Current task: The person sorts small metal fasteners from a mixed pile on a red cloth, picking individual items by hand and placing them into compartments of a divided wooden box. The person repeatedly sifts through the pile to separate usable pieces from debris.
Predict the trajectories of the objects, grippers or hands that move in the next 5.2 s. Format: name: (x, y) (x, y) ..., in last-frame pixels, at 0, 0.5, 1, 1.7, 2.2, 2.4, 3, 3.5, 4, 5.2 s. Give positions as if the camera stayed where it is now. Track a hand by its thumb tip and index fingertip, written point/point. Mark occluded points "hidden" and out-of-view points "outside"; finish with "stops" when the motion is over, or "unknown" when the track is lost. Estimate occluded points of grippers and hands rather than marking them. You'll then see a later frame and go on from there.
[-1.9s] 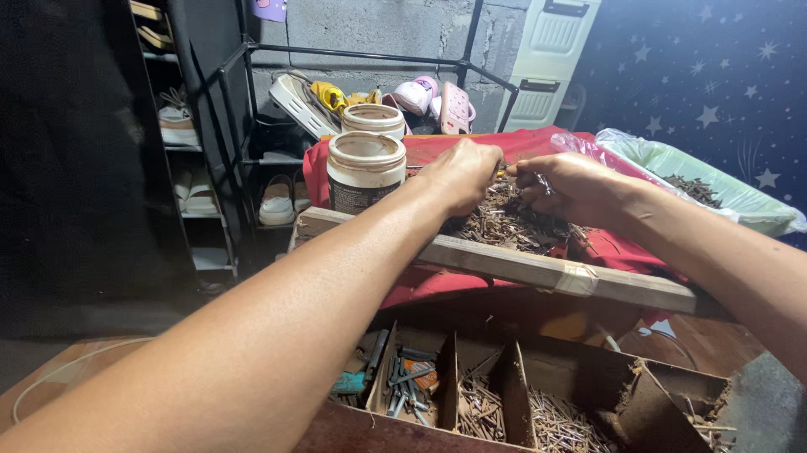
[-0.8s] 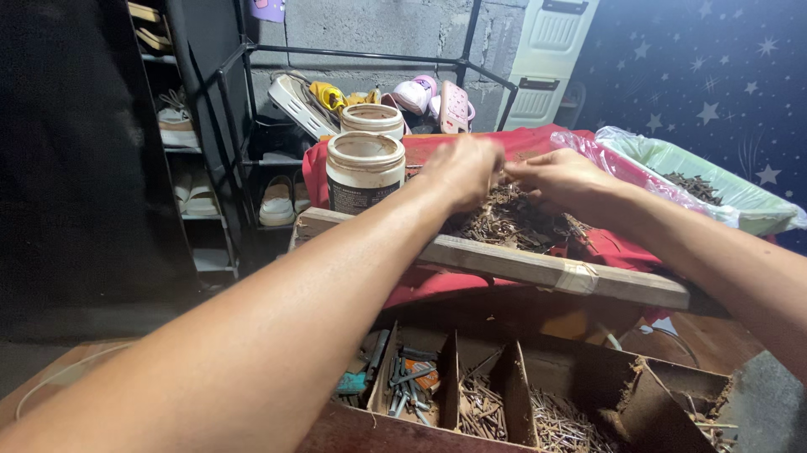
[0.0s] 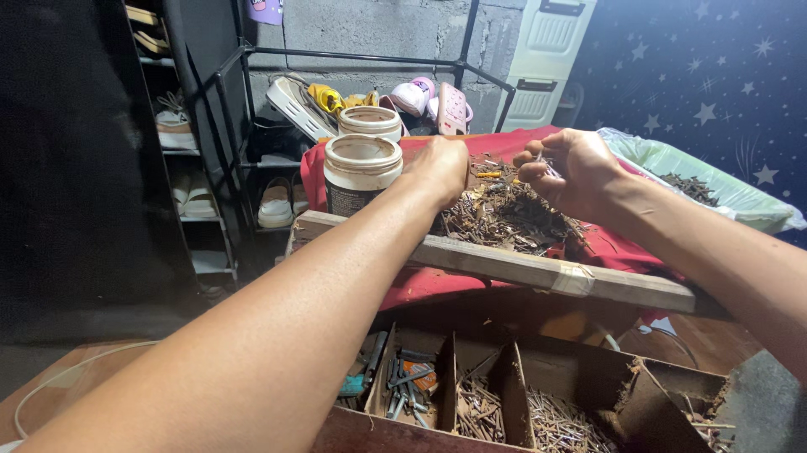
left hand: (446, 184)/(452, 175) (454, 194)/(459, 184) (510, 247)/(509, 237) (491, 149)/(475, 151) (481, 225)/(490, 221) (466, 230)/(479, 214) (463, 181)/(481, 180) (449, 204)/(459, 187) (475, 208)/(487, 200) (472, 184)/(478, 180)
right hand: (551, 148)/(546, 152) (521, 152)/(530, 163) (524, 154)/(538, 163) (527, 124)/(512, 158) (540, 140)/(535, 152) (520, 149)/(520, 158) (526, 151)/(522, 162) (522, 151)/(524, 162) (526, 150)/(521, 164) (510, 155)/(510, 162)

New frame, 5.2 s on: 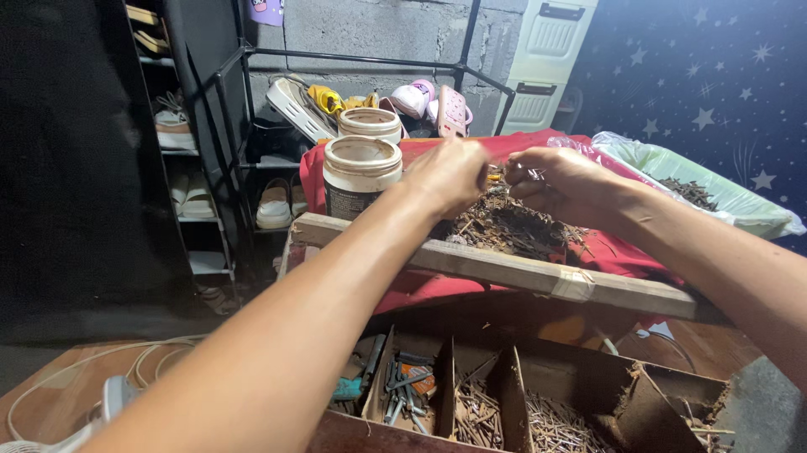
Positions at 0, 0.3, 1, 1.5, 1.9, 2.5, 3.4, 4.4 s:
small bunch of shiny metal nails: (535, 174) (535, 167) (514, 188) (488, 159) (454, 136) (376, 92) (386, 94) hidden
left hand: (474, 187)/(479, 183) (450, 233)/(455, 206) (463, 183)/(453, 180) (449, 196)/(447, 189) (458, 236)/(449, 224) (468, 242)/(466, 228) (463, 235)/(464, 223) (467, 215)/(465, 208)
right hand: (511, 158)/(512, 165) (529, 154)/(524, 157) (484, 167)/(481, 186) (474, 144)/(468, 153) (447, 105)/(437, 117) (376, 72)/(378, 81) (370, 107)/(366, 96) (438, 184)/(412, 173)

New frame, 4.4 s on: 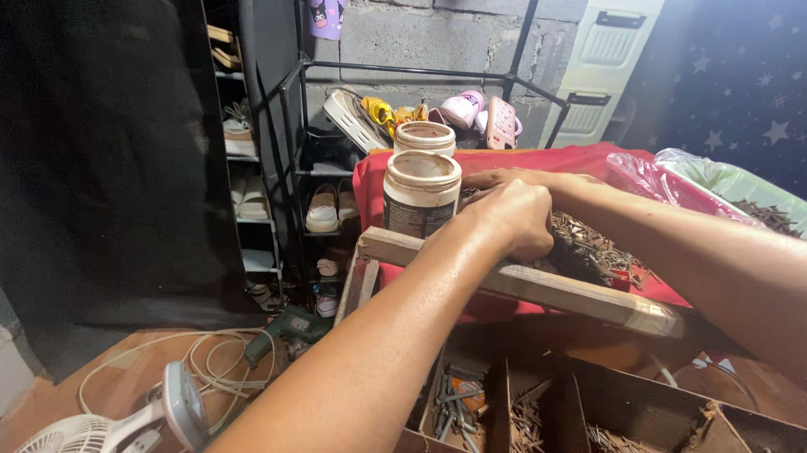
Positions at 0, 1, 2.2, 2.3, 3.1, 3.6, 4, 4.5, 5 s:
few thin silver nails: hidden hidden hidden hidden hidden (601, 202) (604, 184) (607, 187) (598, 181)
left hand: (522, 239)/(519, 231) (515, 212)/(515, 203) (595, 186)/(585, 196) (600, 187)/(593, 196) (558, 224)/(563, 212) (599, 215)/(582, 210) (599, 193)/(575, 192) (604, 199)/(592, 203) (591, 195)/(581, 199)
right hand: (487, 204)/(460, 192) (587, 236)/(576, 209) (610, 177)/(599, 178) (611, 177)/(599, 180) (618, 223)/(608, 214) (620, 199)/(616, 203) (610, 238)/(627, 234) (631, 187)/(616, 195) (613, 205)/(616, 203)

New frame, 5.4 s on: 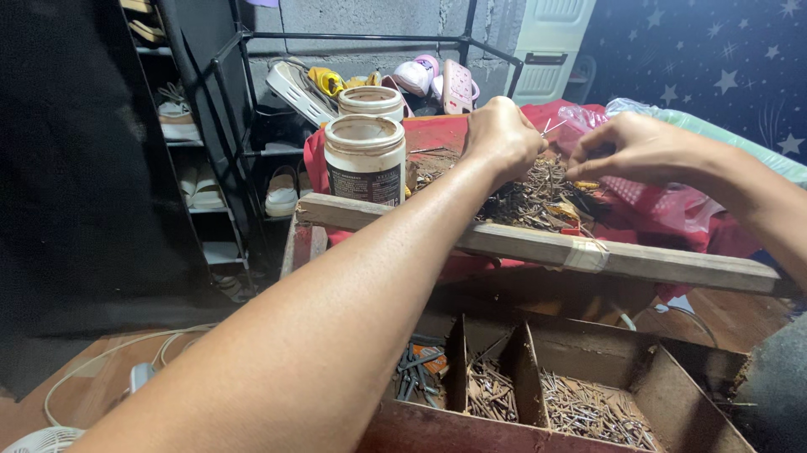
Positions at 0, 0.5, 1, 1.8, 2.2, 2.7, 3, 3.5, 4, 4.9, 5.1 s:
left hand: (542, 143)/(536, 145) (544, 146)/(536, 149) (541, 152)/(537, 150) (544, 142)/(541, 146) (549, 130)/(551, 138) (552, 139)/(553, 154) (541, 142)/(539, 153) (504, 157)/(508, 149) (518, 170)/(541, 153) (509, 184)/(514, 175) (512, 185)/(516, 174)
right hand: (567, 179)/(576, 174) (569, 193)/(581, 177) (577, 205)/(585, 187) (592, 123)/(576, 124) (564, 116)/(560, 132) (562, 130)/(553, 146) (600, 125)/(580, 132) (574, 178)/(589, 177) (573, 151)/(583, 151) (559, 144)/(562, 137) (554, 151)/(550, 145)

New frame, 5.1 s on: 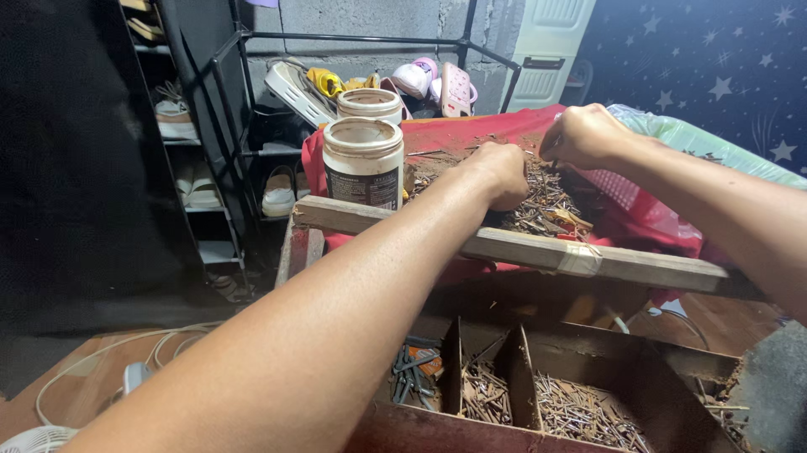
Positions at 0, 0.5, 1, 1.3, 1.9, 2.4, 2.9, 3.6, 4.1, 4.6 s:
left hand: (507, 190)/(511, 180) (512, 184)/(523, 179) (511, 184)/(524, 179) (511, 181)/(519, 177) (508, 183)/(521, 177) (508, 186)/(516, 178) (510, 186)/(518, 178) (506, 188)/(514, 180) (520, 131)/(494, 134) (497, 134)/(468, 142)
right hand: (549, 157)/(545, 151) (548, 165)/(544, 155) (545, 165)/(539, 155) (538, 168)/(537, 159) (540, 170)/(543, 156) (542, 166)/(546, 157) (547, 164)/(545, 157) (550, 171)/(570, 170) (513, 137)/(516, 152) (507, 112)/(504, 139)

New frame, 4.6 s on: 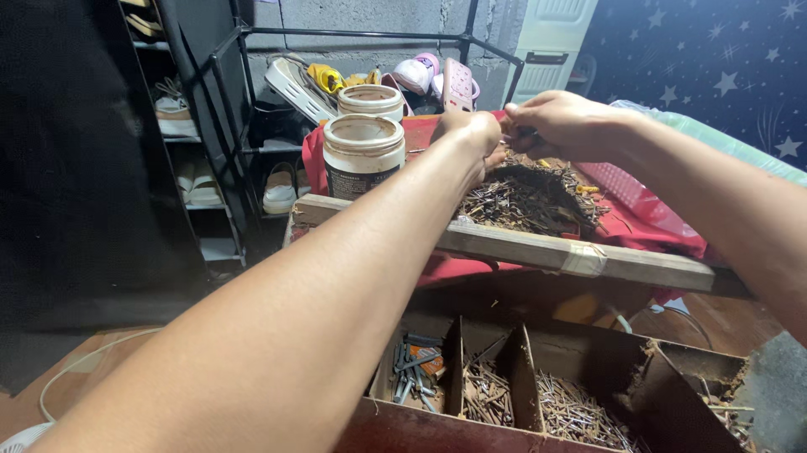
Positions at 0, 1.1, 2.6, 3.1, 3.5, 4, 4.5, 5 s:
left hand: (499, 132)/(470, 140) (346, 9)/(369, 50) (398, 42)/(411, 55) (483, 129)/(473, 135) (487, 168)/(467, 165) (475, 185)/(470, 167) (463, 183)/(455, 170) (464, 177)/(455, 168)
right hand: (510, 110)/(507, 137) (525, 101)/(514, 108) (483, 150)/(502, 140) (481, 176)/(487, 153) (512, 141)/(494, 134) (468, 154)/(470, 139) (447, 166)/(434, 150) (482, 168)/(468, 162)

